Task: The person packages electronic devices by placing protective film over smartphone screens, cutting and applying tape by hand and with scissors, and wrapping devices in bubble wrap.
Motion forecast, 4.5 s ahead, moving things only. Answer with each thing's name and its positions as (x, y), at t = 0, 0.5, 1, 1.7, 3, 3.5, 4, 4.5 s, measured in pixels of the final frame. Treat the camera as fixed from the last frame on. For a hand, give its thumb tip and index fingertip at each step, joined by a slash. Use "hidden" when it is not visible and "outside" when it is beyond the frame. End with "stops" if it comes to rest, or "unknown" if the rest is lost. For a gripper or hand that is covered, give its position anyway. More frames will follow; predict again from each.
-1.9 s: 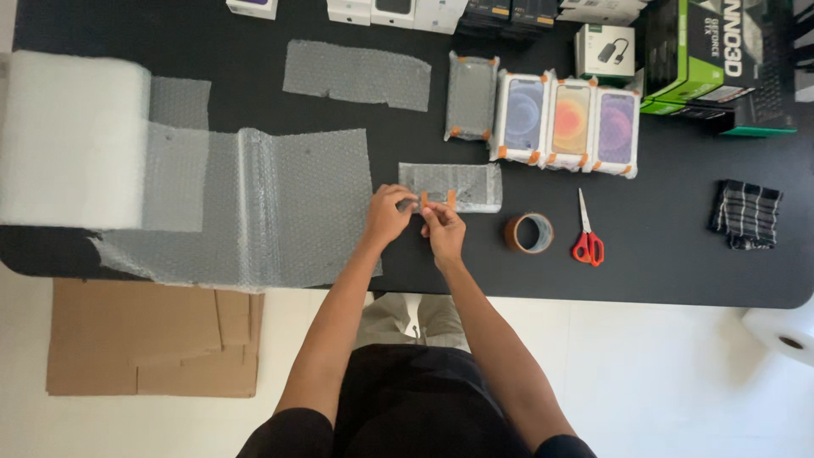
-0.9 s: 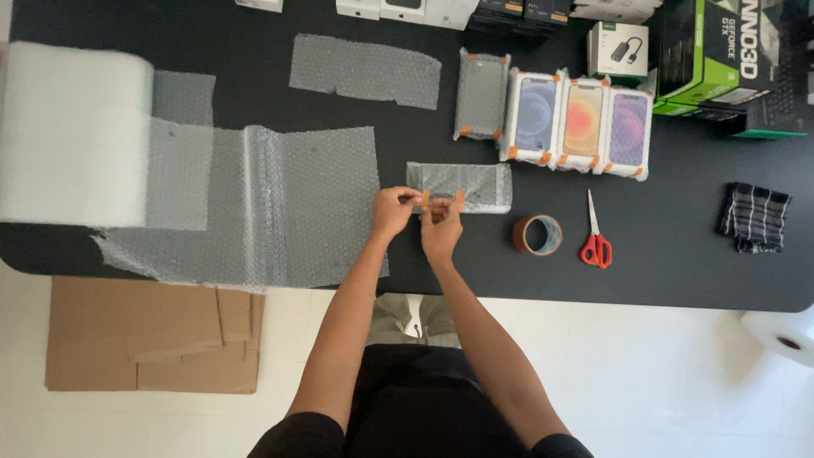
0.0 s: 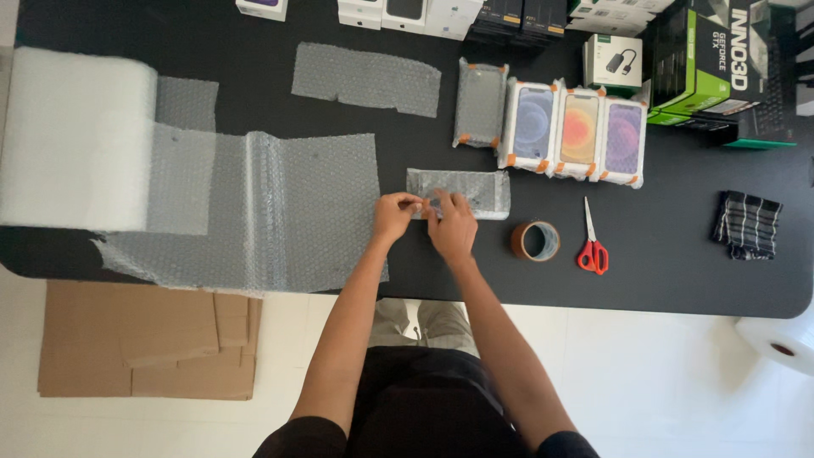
bubble-wrapped smartphone: (458, 193) (457, 194) (456, 196) (445, 202) (430, 187) stops
roll of orange-brown tape: (535, 240) (535, 240) (535, 240) (524, 242) (569, 248) (584, 263) (597, 261) (597, 236)
left hand: (420, 205)/(421, 199) (419, 206)/(420, 201) (424, 215)/(422, 204) (458, 224)/(453, 208) (540, 230)/(569, 199) (597, 231)/(586, 213) (595, 224)/(598, 224) (610, 225)/(608, 212)
right hand: (432, 205)/(439, 190) (425, 204)/(429, 201) (455, 205)/(456, 203) (533, 250)/(564, 235) (603, 236)/(595, 241) (598, 228)/(596, 226) (606, 242)/(631, 213) (652, 228)/(641, 207)

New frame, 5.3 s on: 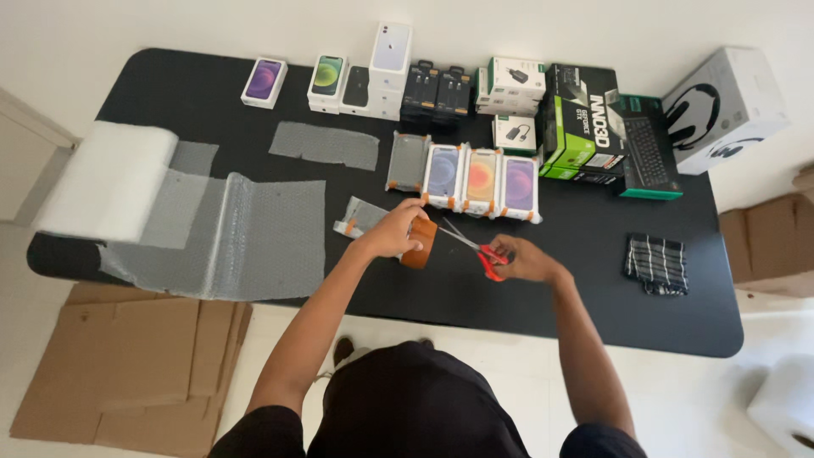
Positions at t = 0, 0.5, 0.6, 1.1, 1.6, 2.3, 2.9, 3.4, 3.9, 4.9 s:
bubble-wrapped smartphone: (369, 220) (369, 220) (369, 220) (369, 220) (369, 220) (369, 220) (379, 236) stops
roll of orange-brown tape: (418, 244) (412, 251) (413, 252) (413, 253) (432, 259) (455, 267) stops
red-handled scissors: (481, 251) (455, 247) (454, 247) (467, 250) (500, 278) stops
orange tape strip: hidden hidden hidden (432, 222) (449, 233) (471, 247) (423, 255) (409, 263) (407, 265) (403, 261)
left hand: (422, 250)/(426, 219) (412, 253)/(424, 228) (412, 254)/(425, 226) (416, 254)/(432, 224) (447, 272)/(479, 247) (455, 267)/(467, 247) (393, 261)/(393, 254) (392, 259)/(389, 256) (397, 259)/(396, 254) (399, 257)/(393, 257)
right hand: (492, 268)/(490, 248) (462, 266)/(462, 253) (462, 266)/(461, 254) (479, 269)/(475, 258) (500, 293)/(509, 288) (474, 248)/(476, 245) (426, 261)/(430, 261) (406, 269)/(409, 269) (404, 272)/(407, 272) (399, 266)/(404, 268)

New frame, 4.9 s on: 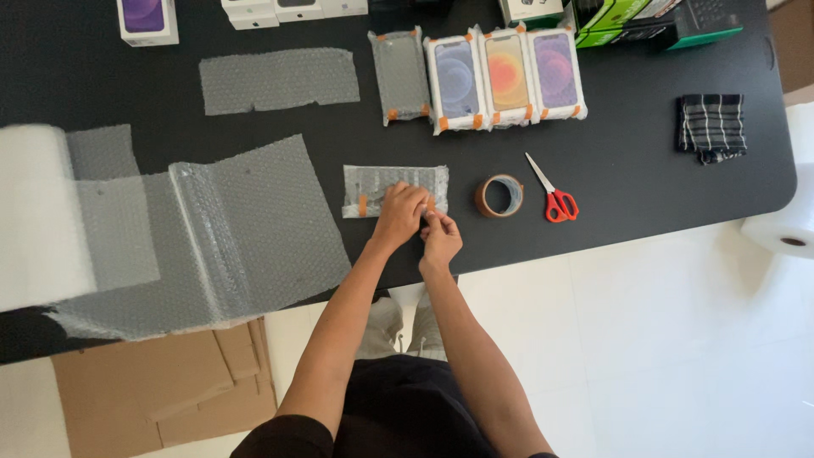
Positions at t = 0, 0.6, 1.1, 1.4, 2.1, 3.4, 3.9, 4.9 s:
bubble-wrapped smartphone: (396, 191) (396, 192) (396, 189) (397, 189) (398, 189) (409, 191) (401, 182) (417, 170)
orange tape strip: (430, 205) (430, 203) (432, 205) (433, 204) hidden hidden (445, 179) hidden
left hand: (427, 204)/(421, 206) (430, 203)/(417, 206) (427, 204)/(418, 206) (432, 205)/(427, 205) (385, 200)/(368, 183) (376, 207)/(357, 186) (357, 189)/(351, 187) (402, 206)/(424, 219)
right hand: (428, 212)/(433, 212) (431, 213)/(436, 220) (429, 195)/(433, 188) (434, 193)/(434, 190) (431, 195)/(454, 171) (451, 190)/(443, 165) (438, 165)/(435, 153) (439, 146)/(444, 120)

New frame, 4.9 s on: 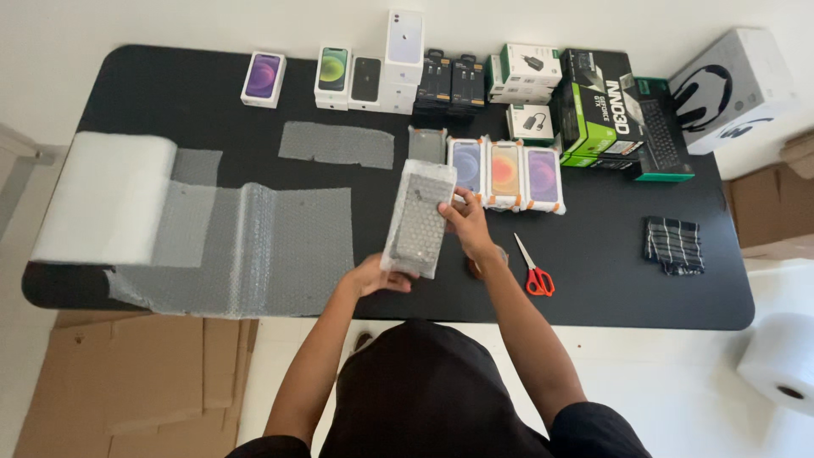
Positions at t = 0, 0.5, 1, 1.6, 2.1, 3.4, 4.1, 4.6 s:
bubble-wrapped smartphone: (418, 219) (418, 233) (410, 245) (409, 251) (401, 253) (408, 230) stops
roll of orange-brown tape: (486, 262) (486, 262) (486, 262) (486, 262) (486, 262) (480, 267) (548, 248) (512, 197)
left hand: (402, 249)/(418, 264) (409, 261)/(395, 245) (399, 280)/(387, 265) (385, 254)/(378, 251) (371, 242)/(370, 244) (460, 260)/(452, 239) (535, 256)/(541, 225) (529, 217)/(513, 196)
right hand: (438, 203)/(446, 188) (431, 216)/(437, 206) (417, 228)/(422, 217) (403, 284)/(402, 284) (414, 295)/(412, 298) (494, 273)/(500, 269) (506, 253)/(503, 252) (530, 211)/(517, 210)

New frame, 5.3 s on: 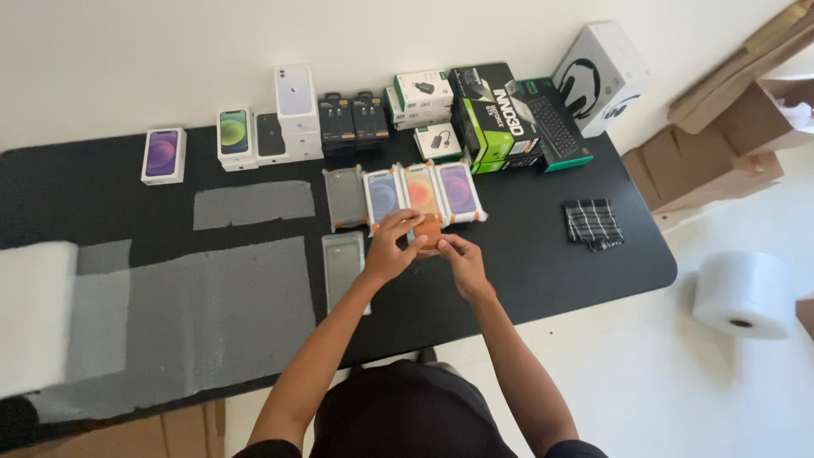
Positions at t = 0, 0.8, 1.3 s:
roll of orange-brown tape: (426, 233) (414, 257) (437, 258)
left hand: (428, 234)/(425, 215) (413, 244)/(413, 243) (436, 240)/(438, 237)
right hand: (432, 239)/(428, 237) (424, 259)/(423, 256) (447, 254)/(444, 254)

